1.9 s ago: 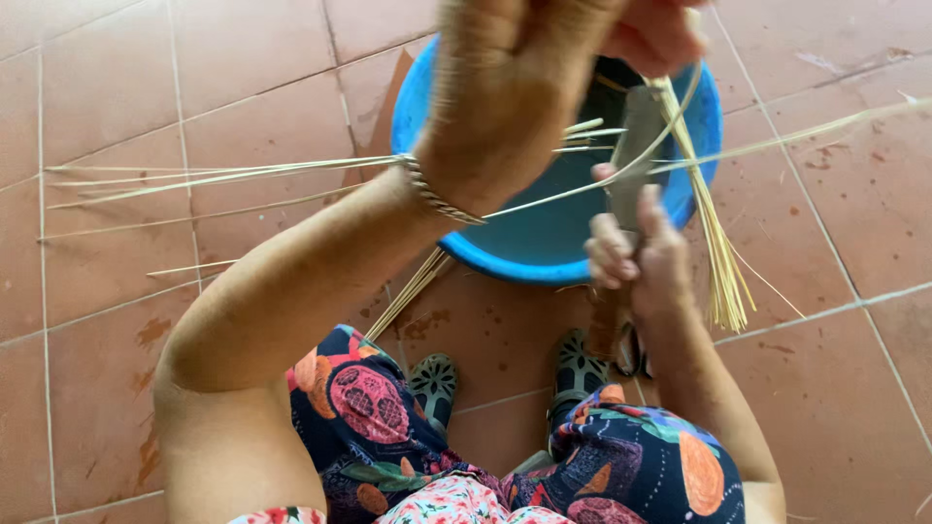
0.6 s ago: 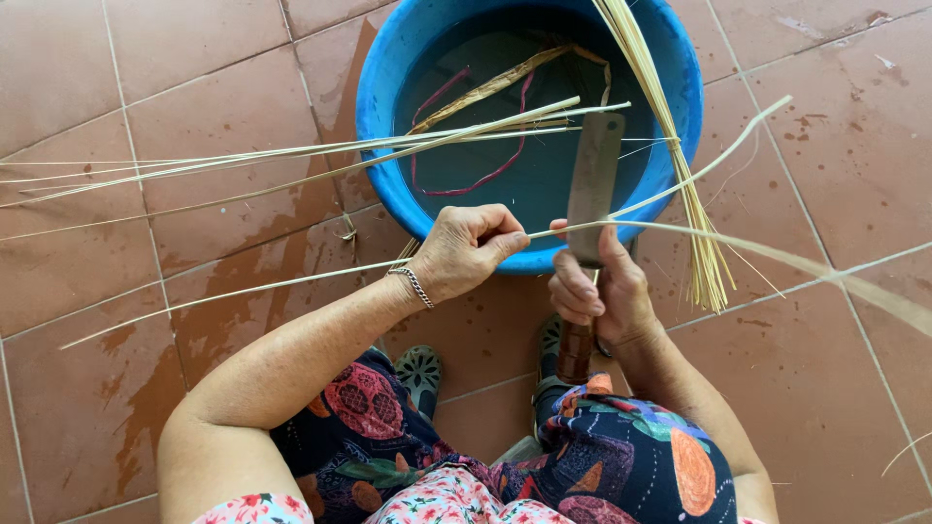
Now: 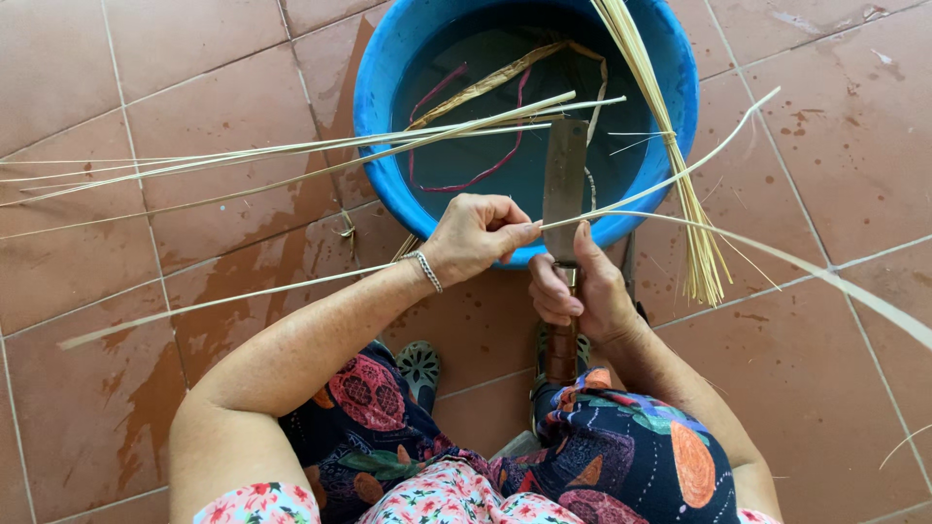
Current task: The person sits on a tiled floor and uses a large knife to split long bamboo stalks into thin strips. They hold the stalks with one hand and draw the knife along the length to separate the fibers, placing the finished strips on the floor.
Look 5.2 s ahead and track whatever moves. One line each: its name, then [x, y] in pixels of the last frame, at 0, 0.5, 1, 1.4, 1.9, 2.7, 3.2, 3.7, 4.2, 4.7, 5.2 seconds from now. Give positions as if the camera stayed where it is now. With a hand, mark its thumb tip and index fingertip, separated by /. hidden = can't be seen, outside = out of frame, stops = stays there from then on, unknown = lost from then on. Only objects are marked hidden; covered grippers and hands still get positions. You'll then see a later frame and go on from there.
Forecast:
large knife with wooden handle: [562, 247] [604, 242] [556, 260] [576, 251] [579, 254] [548, 270] [572, 250] [600, 250] [570, 250] [565, 268] [597, 259]
long thin bamboo strip: [546, 224] [533, 230] [541, 238] [530, 231] [534, 232] [567, 217] [539, 227] [481, 166] [549, 217] [559, 240] [563, 236]
left hand: [539, 229]/[531, 237] [506, 233]/[497, 234] [531, 240]/[520, 240] [508, 241]/[506, 238] [510, 240]/[504, 237] [561, 225]/[554, 218] [518, 223]/[523, 231] [472, 178]/[475, 178] [516, 230]/[511, 230] [528, 243]/[514, 251] [512, 246]/[508, 247]
right hand: [592, 219]/[563, 287] [641, 219]/[556, 214] [585, 236]/[564, 307] [607, 213]/[546, 219] [609, 224]/[529, 229] [564, 231]/[533, 256] [600, 222]/[535, 222] [635, 224]/[574, 200] [596, 219]/[529, 212] [589, 246]/[525, 240] [631, 236]/[551, 221]

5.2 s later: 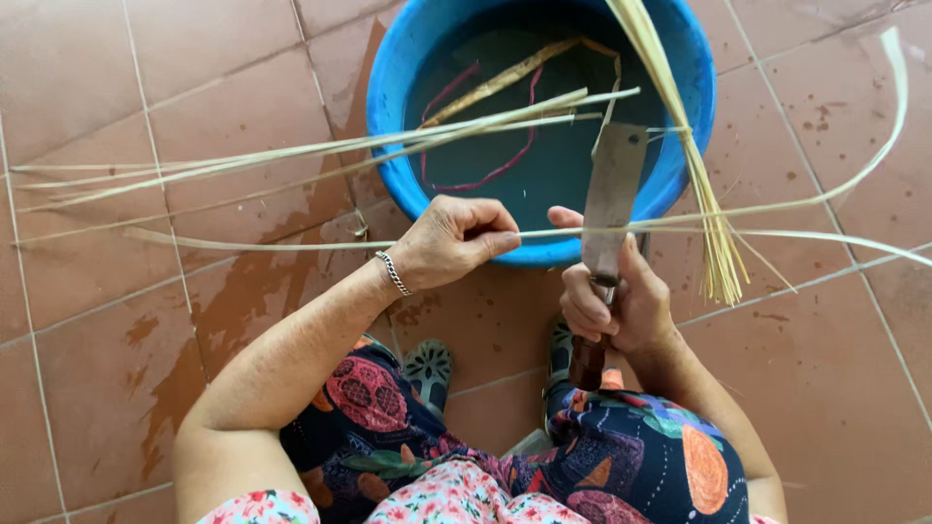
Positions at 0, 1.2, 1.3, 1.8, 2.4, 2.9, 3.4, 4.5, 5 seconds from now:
large knife with wooden handle: [603, 255] [550, 273] [529, 294] [568, 307] [629, 326] [652, 228] [671, 187] [578, 230] [632, 223]
long thin bamboo strip: [568, 231] [585, 259] [624, 280] [300, 269] [547, 325] [543, 266] [527, 214] [580, 211] [597, 220]
left hand: [517, 242]/[513, 243] [508, 274]/[502, 274] [486, 300]/[482, 296] [393, 409]/[409, 374] [454, 274]/[445, 265] [481, 246]/[477, 243] [481, 218]/[482, 213] [552, 219]/[550, 204] [556, 226]/[549, 226]
right hand: [638, 230]/[556, 216] [587, 266]/[537, 275] [567, 304]/[533, 312] [512, 456]/[471, 420] [673, 332]/[573, 320] [699, 209]/[618, 202] [707, 151]/[647, 147] [604, 210]/[546, 201] [665, 211]/[598, 212]

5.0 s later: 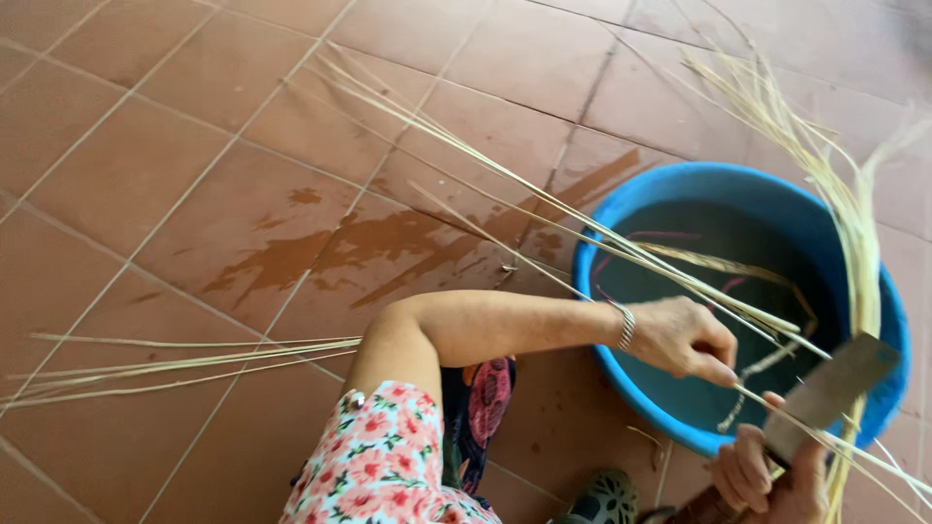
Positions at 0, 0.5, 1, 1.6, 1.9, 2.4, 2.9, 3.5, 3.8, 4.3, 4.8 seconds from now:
large knife with wooden handle: [794, 429] [791, 421] [768, 407] [794, 433] [812, 451] [851, 491] [871, 450] [844, 408] [834, 412] [783, 398] [704, 393]
long thin bamboo strip: [765, 403] [764, 402] [773, 391] [710, 511] outside [766, 453] [764, 402] [721, 342] [711, 334] [761, 343] [742, 366]
left hand: [730, 380]/[714, 375] [730, 391]/[722, 384] [731, 371]/[724, 361] [652, 422]/[666, 403] [622, 421]/[648, 405] [694, 386]/[697, 375] [694, 350]/[688, 343] [664, 327]/[663, 322] [650, 311]/[648, 309] [652, 305]/[649, 310] [691, 356]/[663, 346]
right hand: [836, 444]/[765, 398] [812, 435]/[738, 389] [809, 412]/[734, 378] outside/[680, 485] outside/[660, 491] outside/[793, 461] outside/[852, 395] [899, 400]/[840, 370] [882, 404]/[833, 379] [835, 390]/[773, 342] [744, 375]/[692, 346]

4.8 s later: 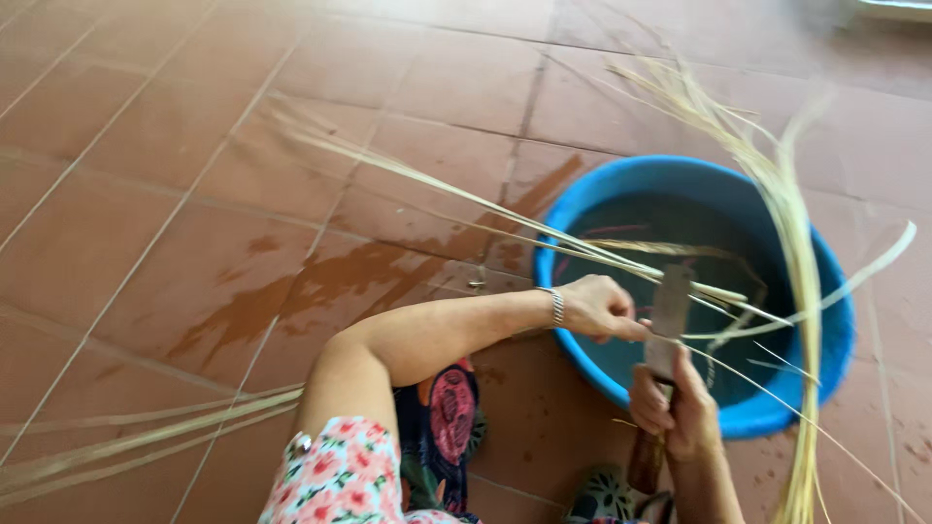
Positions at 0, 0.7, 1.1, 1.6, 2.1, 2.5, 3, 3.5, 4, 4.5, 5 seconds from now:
large knife with wooden handle: [660, 371] [629, 388] [604, 365] [577, 393] [558, 433] [604, 410] [657, 374] [599, 359] [629, 361] [636, 360] [639, 365]
long thin bamboo strip: [692, 339] [734, 340] [743, 310] [712, 270] [619, 261] [553, 255] [493, 329] [396, 336] [377, 312] [377, 312] [385, 305]
left hand: [645, 338]/[620, 331] [698, 362]/[708, 349] [717, 315]/[695, 325] [754, 236]/[761, 240] unknown
right hand: [693, 348]/[643, 327] [639, 340]/[620, 376] [613, 327]/[596, 359] [561, 350]/[547, 344] [554, 390]/[547, 392] [606, 394]/[577, 375] [683, 349]/[645, 332] [611, 335]/[589, 326] [644, 337]/[619, 329] [652, 339]/[626, 330] [656, 348]/[632, 338]

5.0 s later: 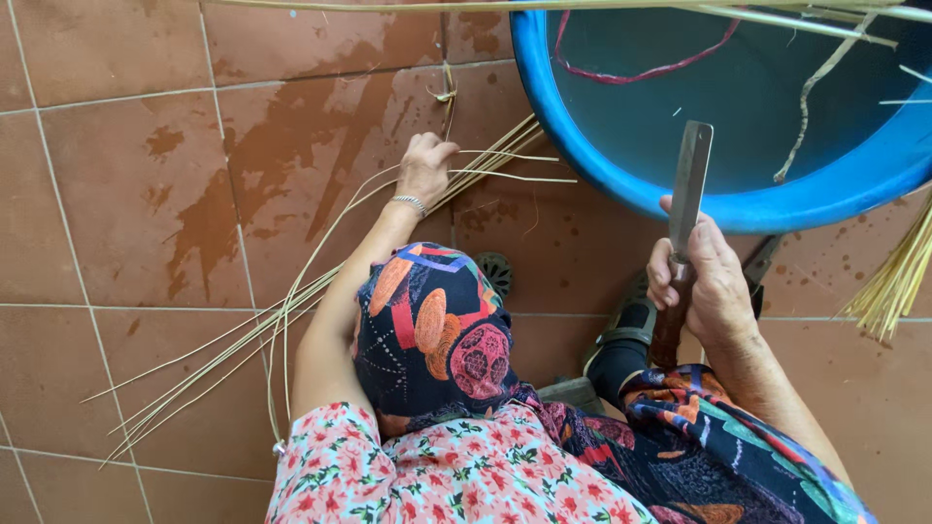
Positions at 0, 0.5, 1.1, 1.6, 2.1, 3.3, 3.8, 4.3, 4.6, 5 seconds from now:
large knife with wooden handle: [680, 247] [682, 250] [688, 259] [700, 272] [721, 277] [873, 364] [835, 363] [836, 359] [817, 346] [845, 359]
long thin bamboo strip: [335, 226] [339, 236] [313, 309] [452, 253] stops
long tan bamboo strip: [466, 7] [466, 7] [466, 7] [466, 7] [434, 25] [473, 422] [568, 469] [568, 468] [561, 453] [567, 445]
left hand: [446, 155]/[455, 150] [470, 199]/[467, 163] [458, 203]/[465, 196] [501, 166]/[505, 147] [674, 23]/[681, 19] [801, 261]/[793, 245] [758, 263]/[746, 250] [755, 267]/[744, 254] [757, 276]/[744, 263] [733, 284]/[683, 274]
right hand: [705, 224]/[666, 203] [708, 229]/[670, 205] [714, 236]/[674, 213] [729, 249]/[691, 220] [763, 254]/[714, 220] outside/[869, 254] outside/[811, 261] outside/[809, 266] [907, 352]/[802, 272] outside/[792, 263]

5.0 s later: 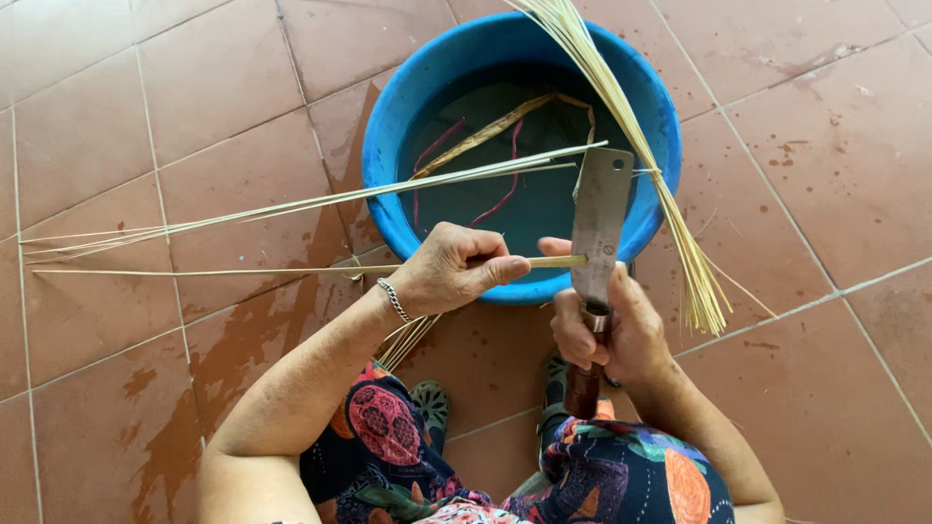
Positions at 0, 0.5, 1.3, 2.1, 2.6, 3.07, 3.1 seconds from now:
large knife with wooden handle: [593, 284] [584, 287] [621, 281] [615, 274] [602, 262] [600, 254] [601, 254]
long tan bamboo strip: [309, 271] [308, 282] [326, 302] [343, 324] [347, 325] [336, 307] [337, 306]
left hand: [527, 268]/[508, 276] [528, 272]/[505, 287] [550, 272]/[534, 278] [577, 264]/[552, 233] [633, 269]/[642, 247] [615, 286]/[617, 249] [616, 282]/[615, 248]
right hand: [632, 257]/[548, 244] [609, 268]/[527, 266] [657, 254]/[562, 264] [643, 245]/[583, 261] [626, 260]/[606, 313] [615, 248]/[590, 277] [613, 248]/[590, 277]

